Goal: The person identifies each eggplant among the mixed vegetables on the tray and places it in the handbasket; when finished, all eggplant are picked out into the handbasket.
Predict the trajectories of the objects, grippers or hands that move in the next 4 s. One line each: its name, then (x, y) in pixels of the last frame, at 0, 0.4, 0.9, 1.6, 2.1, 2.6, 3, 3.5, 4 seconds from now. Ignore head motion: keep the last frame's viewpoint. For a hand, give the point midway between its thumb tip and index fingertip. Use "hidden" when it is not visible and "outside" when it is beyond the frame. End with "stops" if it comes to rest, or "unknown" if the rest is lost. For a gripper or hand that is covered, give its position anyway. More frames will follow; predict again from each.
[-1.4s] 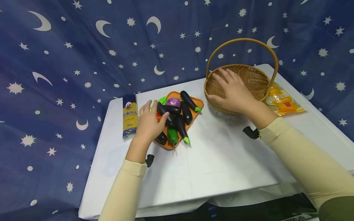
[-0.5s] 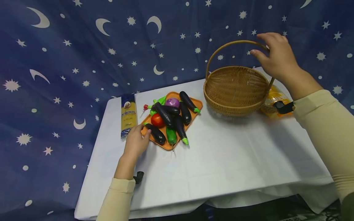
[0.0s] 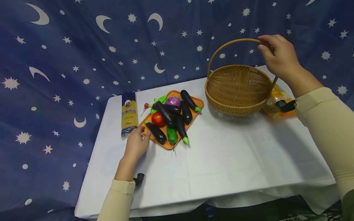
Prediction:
dark purple eggplant with green stem: (157, 133) (157, 132) (160, 135) (155, 131) (145, 118) (149, 102) (160, 90) (183, 80) (205, 78)
left hand: (148, 129) (149, 127) (158, 128) (153, 127) (145, 118) (147, 104) (158, 92) (181, 83) (203, 81)

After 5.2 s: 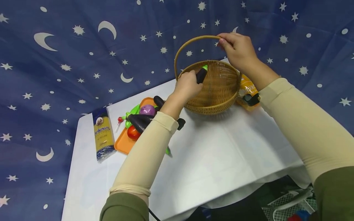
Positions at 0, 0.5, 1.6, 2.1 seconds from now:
dark purple eggplant with green stem: (200, 76) (205, 82) (213, 100) (210, 100)
left hand: (198, 80) (204, 85) (209, 100) (207, 91)

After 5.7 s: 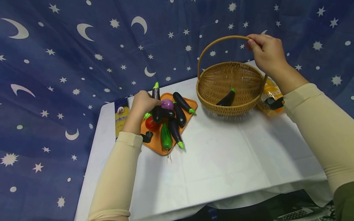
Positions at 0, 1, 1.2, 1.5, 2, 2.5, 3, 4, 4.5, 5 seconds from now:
dark purple eggplant with green stem: (157, 103) (188, 83) (199, 81) (212, 80) (229, 80) (236, 89) (238, 98) (238, 101) stops
left hand: (157, 102) (189, 84) (201, 83) (213, 80) (230, 80) (236, 89) (238, 97) (221, 81) (187, 79) (156, 94)

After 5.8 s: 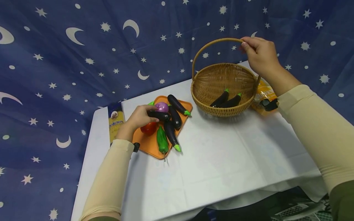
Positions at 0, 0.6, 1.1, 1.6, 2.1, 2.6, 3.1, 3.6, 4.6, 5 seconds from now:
dark purple eggplant with green stem: (158, 115) (158, 116) (159, 106) (171, 94) (185, 85) (202, 80) (215, 78) (225, 79) (233, 90) (233, 97)
left hand: (158, 115) (159, 117) (158, 109) (169, 97) (184, 88) (200, 84) (213, 80) (223, 81) (231, 92) (231, 99)

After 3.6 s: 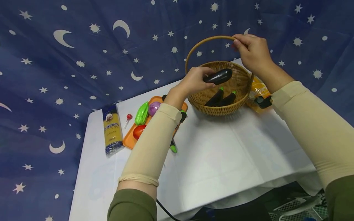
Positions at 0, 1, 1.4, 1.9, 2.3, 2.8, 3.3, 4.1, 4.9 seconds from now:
dark purple eggplant with green stem: (218, 77) (226, 89) (227, 96) (227, 96) (217, 85) (210, 90) stops
dark purple eggplant with green stem: (173, 144) (173, 144) (173, 144) (173, 144) (173, 144) (173, 144) (173, 144) (173, 144) (158, 137)
left hand: (216, 80) (225, 91) (225, 98) (227, 95) (221, 89) (211, 84) (192, 84) (162, 102) (162, 125)

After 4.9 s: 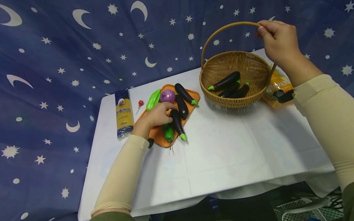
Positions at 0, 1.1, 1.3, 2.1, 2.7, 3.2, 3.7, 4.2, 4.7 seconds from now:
dark purple eggplant with green stem: (178, 124) (183, 113) (183, 107) (189, 91) (206, 83) (223, 76) (239, 73) (252, 74) (256, 77)
left hand: (175, 114) (179, 114) (178, 109) (184, 95) (195, 89) (208, 82) (222, 79) (233, 79) (237, 83)

